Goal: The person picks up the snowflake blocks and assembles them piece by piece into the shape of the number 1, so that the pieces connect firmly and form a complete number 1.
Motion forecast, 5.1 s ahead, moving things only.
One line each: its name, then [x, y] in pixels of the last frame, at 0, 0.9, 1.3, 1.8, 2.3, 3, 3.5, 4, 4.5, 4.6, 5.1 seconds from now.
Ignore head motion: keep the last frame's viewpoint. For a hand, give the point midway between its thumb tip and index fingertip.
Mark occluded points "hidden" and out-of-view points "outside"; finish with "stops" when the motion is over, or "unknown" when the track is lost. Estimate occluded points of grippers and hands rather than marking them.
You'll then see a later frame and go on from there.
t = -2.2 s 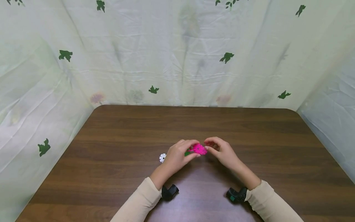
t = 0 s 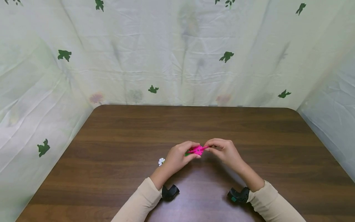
pink snowflake block: [206, 147] [204, 146] [202, 148] [199, 150] stops
white snowflake block: hidden hidden hidden hidden [224, 157] [224, 156] [223, 157] [220, 151] [211, 150] [210, 149] [206, 149]
right hand: [200, 149] [200, 147] [198, 147] [197, 147] [208, 146] [219, 155] [218, 156] [215, 151] [207, 150] [206, 149] [202, 149]

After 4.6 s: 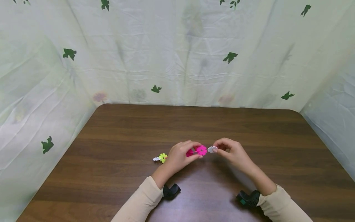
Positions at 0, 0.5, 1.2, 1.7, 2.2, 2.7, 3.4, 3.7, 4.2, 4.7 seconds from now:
multicolored snowflake block chain: [189, 153] [189, 153] [190, 154] [190, 153] [191, 154] [186, 150] [192, 151] [194, 150] [199, 149] [202, 150]
pink snowflake block: [202, 150] [202, 151] [202, 151] [202, 150] [203, 151] [208, 147] [212, 141] [211, 135] [208, 127] [202, 126]
white snowflake block: [212, 149] [209, 149] [208, 149] [209, 148] [210, 151] [215, 146] [219, 138] [217, 131] [212, 121] [204, 120]
left hand: [196, 151] [197, 152] [197, 153] [197, 151] [198, 153] [189, 148] [183, 150] [185, 152] [191, 152] [196, 153]
right hand: [208, 149] [205, 149] [204, 150] [202, 148] [200, 152] [205, 148] [209, 140] [209, 131] [206, 123] [199, 125]

